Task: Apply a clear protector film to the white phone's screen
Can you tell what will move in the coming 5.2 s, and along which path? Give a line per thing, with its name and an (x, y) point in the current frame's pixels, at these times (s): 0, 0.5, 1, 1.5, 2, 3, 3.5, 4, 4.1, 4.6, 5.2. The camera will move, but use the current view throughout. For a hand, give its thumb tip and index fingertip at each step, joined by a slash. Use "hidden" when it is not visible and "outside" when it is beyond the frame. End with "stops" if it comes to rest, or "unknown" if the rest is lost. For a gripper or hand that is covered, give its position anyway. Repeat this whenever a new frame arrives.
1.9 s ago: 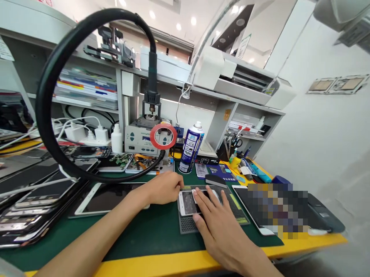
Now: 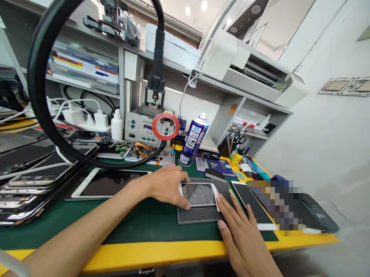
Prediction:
small white wipe: (218, 202) (213, 188) (201, 183) (180, 185) (182, 199) (218, 197) (207, 184) (181, 185) (180, 185) (182, 198) (212, 199)
left hand: (191, 209)/(188, 183) (192, 209)/(188, 183) (191, 208)/(188, 182) (176, 181)/(185, 180) (178, 181)/(186, 184) (179, 185)/(185, 186) (180, 182)/(186, 186) (178, 181)/(185, 183) stops
right hand: (220, 222)/(214, 199) (215, 207)/(211, 188) (199, 201)/(198, 182) (178, 205)/(177, 183) (180, 227)/(178, 197) (218, 214)/(214, 194) (205, 199)/(204, 182) (178, 203)/(180, 182) (176, 205)/(178, 183) (177, 224)/(177, 195) (214, 220)/(208, 197)

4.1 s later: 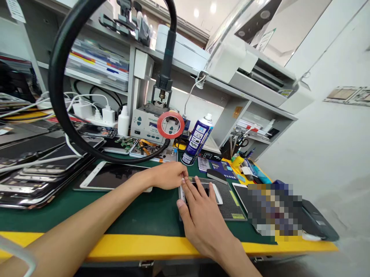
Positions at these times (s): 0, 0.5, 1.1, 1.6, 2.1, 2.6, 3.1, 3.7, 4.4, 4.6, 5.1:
small white wipe: (183, 183) (184, 196) (213, 199) (216, 191) (205, 183) (183, 184) (183, 196) (210, 201) (214, 189) (210, 185) (185, 185)
right hand: (179, 201)/(181, 181) (179, 220)/(179, 192) (214, 219)/(209, 197) (217, 209)/(213, 191) (203, 199)/(203, 182) (178, 207)/(179, 184) (178, 224)/(178, 195) (210, 222)/(206, 199) (214, 205)/(211, 187) (210, 199)/(208, 184) (183, 202)/(184, 182)

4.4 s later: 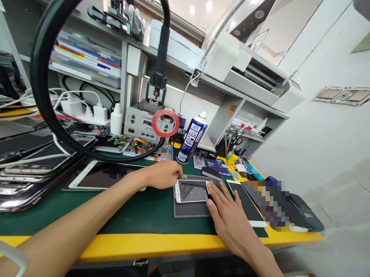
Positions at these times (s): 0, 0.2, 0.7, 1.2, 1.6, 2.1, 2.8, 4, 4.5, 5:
white smartphone: (194, 190) (194, 190) (194, 190) (194, 190) (199, 191) (212, 189) (222, 169) (202, 176) (199, 175) (198, 181)
clear plastic film: (194, 190) (194, 190) (194, 190) (194, 190) (198, 191) (209, 189) (219, 169) (205, 174) (251, 177) (263, 165)
small white wipe: (208, 186) (205, 182) (179, 183) (181, 197) (216, 193) (220, 192) (226, 191) stops
left hand: (176, 176)/(182, 179) (176, 176)/(183, 180) (175, 178)/(182, 181) (181, 182)/(183, 180) (190, 204)/(185, 181) (192, 203)/(187, 183) (198, 152)/(191, 147) (193, 155)/(204, 172) (192, 153)/(204, 169) (197, 157)/(202, 173)
right hand: (208, 202)/(206, 185) (204, 196)/(203, 181) (177, 200)/(179, 180) (181, 222)/(179, 193) (217, 210)/(213, 190) (211, 191)/(207, 170) (210, 175)/(205, 172) (204, 157)/(202, 158) (236, 166)/(233, 165) (268, 148)/(264, 150)

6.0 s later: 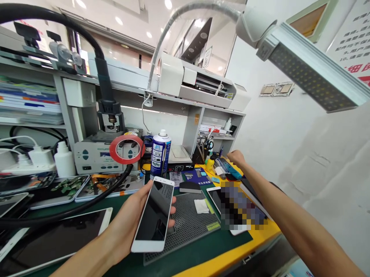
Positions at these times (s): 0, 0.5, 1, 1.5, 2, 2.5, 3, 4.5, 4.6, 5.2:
white smartphone: (154, 214) (156, 203) (159, 200) (167, 215) (168, 222) stops
small white wipe: (201, 206) hidden hidden hidden hidden (199, 207) (186, 210) (149, 209) (144, 211) (143, 230)
left hand: (158, 181)/(172, 194) (156, 175)/(162, 179) (156, 176)/(157, 179) (159, 188)/(158, 180) (157, 191)/(158, 184) (154, 222)/(153, 208) (150, 244)/(154, 202) (147, 242)/(154, 195) (147, 243)/(153, 195) (138, 253)/(153, 202)
right hand: (224, 151)/(227, 152) (177, 208)/(177, 174) (158, 217)/(164, 180) (180, 236)/(165, 203) (184, 229)/(169, 196) (204, 214)/(202, 217) (194, 215)/(189, 217) (136, 253)/(144, 215) (131, 253)/(138, 215) outside/(134, 235)

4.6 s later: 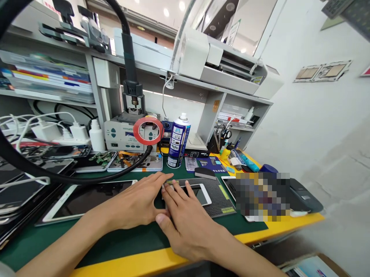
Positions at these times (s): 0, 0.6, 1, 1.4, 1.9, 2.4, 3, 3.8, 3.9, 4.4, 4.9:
small white wipe: (166, 185) (165, 201) (189, 202) (205, 198) (201, 185) (176, 187) (169, 197) (205, 194) (204, 193) (198, 194) (202, 197)
left hand: (169, 212)/(172, 174) (161, 218)/(172, 180) (169, 212)/(172, 180) (170, 211)/(172, 182) (171, 210)/(172, 179) (170, 212)/(172, 178) stops
right hand: (158, 217)/(160, 188) (153, 242)/(157, 204) (184, 236)/(182, 203) (208, 223)/(201, 198) (200, 204)/(198, 184) (170, 212)/(171, 189) (162, 233)/(162, 201) (206, 213)/(201, 193) (205, 214)/(201, 193) (196, 211)/(192, 195) (203, 212)/(196, 201)

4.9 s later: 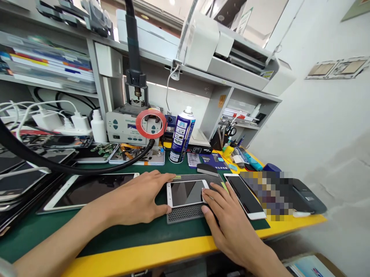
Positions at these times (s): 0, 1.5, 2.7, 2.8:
small white wipe: (205, 193) (209, 201) (175, 204) (180, 202)
left hand: (171, 208)/(176, 176) (170, 208)/(176, 175) (164, 201)/(174, 175) (165, 203)/(174, 176)
right hand: (205, 208)/(199, 196) (214, 216)/(205, 200) (168, 235)/(164, 204) (175, 234)/(169, 204)

